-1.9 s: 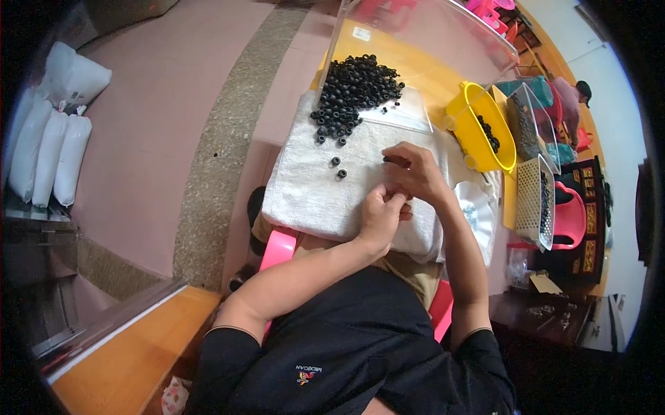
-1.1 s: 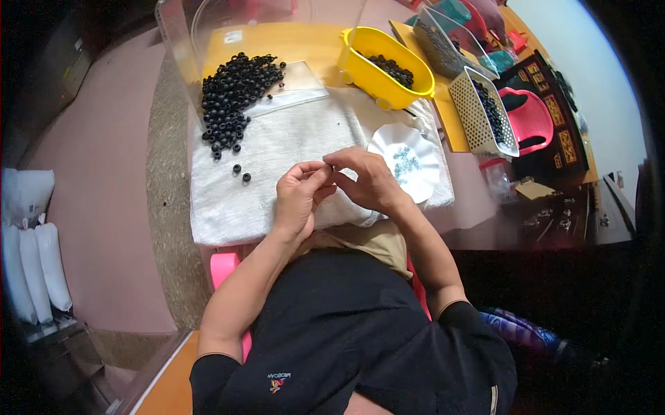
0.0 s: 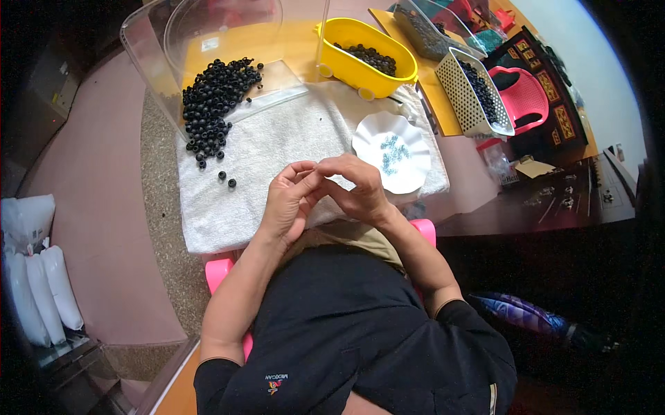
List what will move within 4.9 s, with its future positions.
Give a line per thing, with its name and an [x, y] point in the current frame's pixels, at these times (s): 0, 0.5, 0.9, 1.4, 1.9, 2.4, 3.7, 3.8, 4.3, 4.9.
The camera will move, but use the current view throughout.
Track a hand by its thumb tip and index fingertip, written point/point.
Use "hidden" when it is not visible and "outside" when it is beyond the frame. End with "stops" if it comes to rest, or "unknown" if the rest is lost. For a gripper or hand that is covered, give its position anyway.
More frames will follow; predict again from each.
black plastic bead: [323, 172] [326, 175] hidden hidden hidden hidden [351, 195] [351, 194] hidden hidden
left hand: [316, 173]/[314, 165] [321, 177]/[319, 173] [320, 176]/[318, 172] [321, 176]/[318, 172] [322, 176]/[319, 173] [332, 183]/[334, 178] [342, 194]/[340, 188] [342, 193]/[339, 188] [342, 193]/[338, 187] [309, 163]/[307, 161]
right hand: [324, 184]/[320, 167] [329, 187]/[330, 168] [401, 162]/[399, 153] [399, 162]/[397, 156] [402, 157]/[398, 149] [350, 179]/[347, 173] [353, 195]/[353, 190] [353, 197]/[352, 191] [352, 193]/[349, 189] [285, 117]/[287, 112]

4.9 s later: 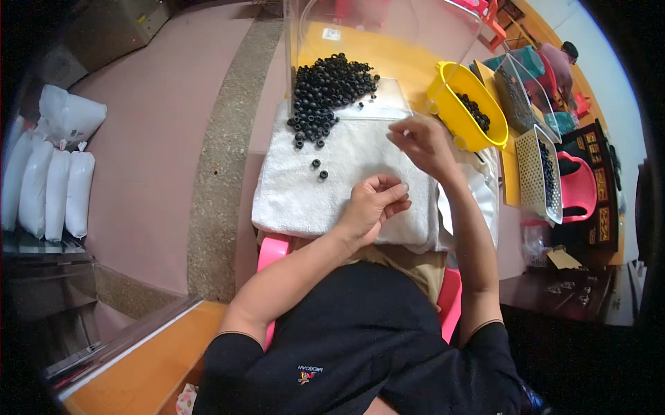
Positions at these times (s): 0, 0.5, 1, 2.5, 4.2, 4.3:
small black plastic cap: [361, 105] [360, 106] [389, 133] [413, 191] hidden hidden
left hand: [402, 186]/[399, 184] [401, 182]/[396, 180] [399, 179]/[395, 177] [412, 197]/[408, 192] [401, 192]/[393, 189] [402, 192]/[393, 189]
right hand: [392, 136]/[394, 132] [364, 109]/[365, 104] [391, 137]/[387, 135] [417, 196]/[417, 190] [400, 202]/[402, 185] [400, 202]/[403, 185]

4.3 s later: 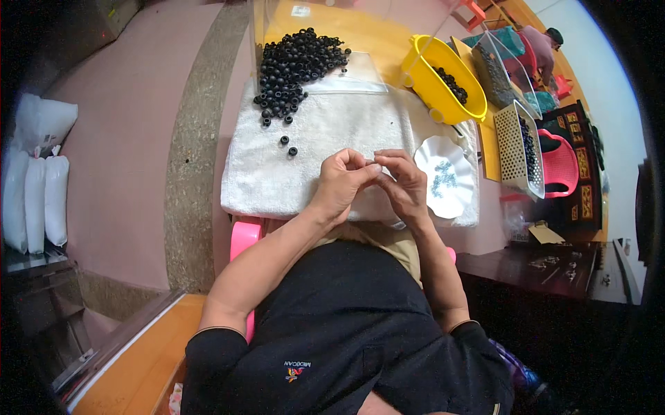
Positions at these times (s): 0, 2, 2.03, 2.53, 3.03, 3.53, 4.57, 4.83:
black plastic bead: hidden hidden hidden hidden [369, 139] [383, 161] [385, 176] [385, 175]
left hand: [376, 166]/[367, 164] [375, 161]/[371, 160] [375, 161]/[372, 160] [374, 157]/[370, 156] [362, 141]/[366, 142] [377, 157]/[376, 156] [383, 176]/[376, 169] [381, 174]/[377, 169]
right hand: [375, 176]/[377, 159] [348, 72]/[351, 64] [347, 71]/[350, 62] [354, 63]/[353, 57] [374, 143]/[367, 138] [380, 171]/[380, 156] [380, 188]/[387, 173] [403, 191]/[406, 179]

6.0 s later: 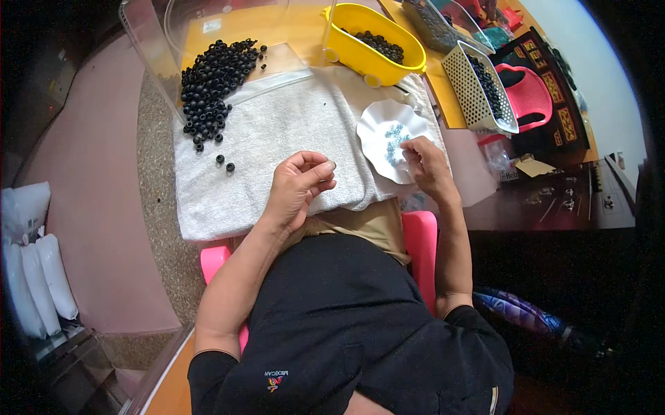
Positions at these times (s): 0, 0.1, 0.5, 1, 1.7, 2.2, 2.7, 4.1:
black plastic bead: [334, 166] [334, 166] [337, 167] [337, 168] [349, 179] [348, 173] [336, 163] hidden
small black plastic cap: [264, 66] [264, 66] [264, 66] [264, 66] [264, 66] [264, 66] [264, 66] [274, 88]
left hand: [329, 164]/[327, 162] [330, 164]/[327, 162] [331, 165]/[328, 163] [333, 166]/[332, 163] [343, 175]/[341, 170] [342, 176]/[341, 168] [329, 162]/[327, 158] [309, 143]/[308, 139]
right hand: [410, 153]/[406, 146] [409, 153]/[406, 147] [407, 152]/[402, 147] [405, 152]/[401, 146] [370, 172]/[364, 170] [352, 170]/[351, 177] [337, 171]/[329, 155] [283, 89]/[280, 89]

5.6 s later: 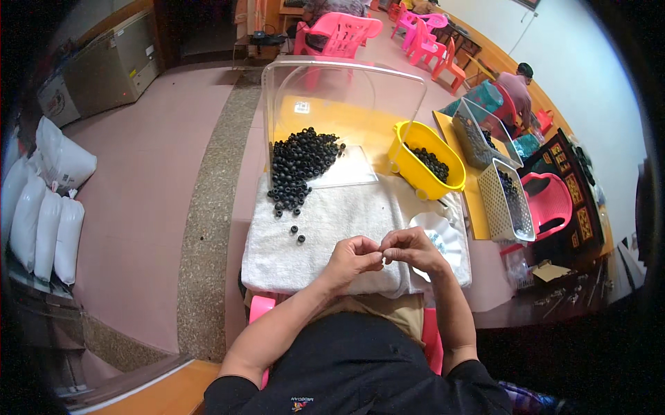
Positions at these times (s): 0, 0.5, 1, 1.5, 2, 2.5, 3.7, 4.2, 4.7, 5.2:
black plastic bead: [382, 253] [385, 259] [382, 253] [409, 221] [435, 188] [454, 161] hidden hidden hidden hidden
black plastic bead: [296, 212] [296, 212] [296, 212] [296, 212] [296, 212] [296, 212] [309, 212] [362, 223] [370, 238] [374, 242]
left hand: [381, 254]/[381, 250] [383, 258]/[379, 257] [379, 254]/[373, 254] [375, 251]/[370, 252] [375, 249]/[371, 251] [375, 247]/[373, 248] [377, 251]/[376, 246] [356, 231]/[361, 230] [365, 234]/[367, 234] [368, 240]/[369, 237]
right hand: [385, 253]/[384, 252] [389, 258]/[386, 256] [383, 259]/[380, 251] [377, 261]/[382, 247] [378, 259]/[381, 245] [449, 170]/[455, 160] [314, 216]/[311, 209] [365, 224]/[362, 220] [371, 245]/[371, 235] [392, 250]/[392, 240]

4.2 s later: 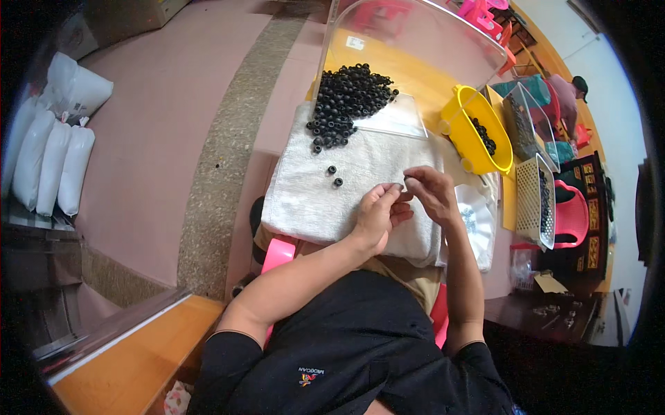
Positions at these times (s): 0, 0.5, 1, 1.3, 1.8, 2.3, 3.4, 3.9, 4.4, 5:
black plastic bead: [406, 181] [416, 200] [419, 204] [421, 211] [420, 213] [419, 213] [425, 216] [411, 192] [404, 186] [402, 186]
small black plastic cap: hidden hidden hidden hidden hidden hidden hidden hidden [356, 127] [394, 151]
left hand: [398, 187]/[403, 188] [410, 193]/[410, 193] [410, 200]/[411, 197] [413, 205]/[414, 202] [413, 207]/[414, 204] [414, 208]/[415, 205] [421, 211]/[419, 208] [404, 189]/[406, 184] [400, 186]/[401, 182] [399, 184]/[399, 180]
right hand: [408, 182]/[405, 176] [411, 207]/[414, 195] [430, 217]/[433, 207] [476, 214]/[476, 208] [468, 212]/[468, 206] [470, 211]/[469, 207] [426, 220]/[424, 209] [389, 153]/[390, 146] [360, 133]/[359, 124] [399, 153]/[393, 147]

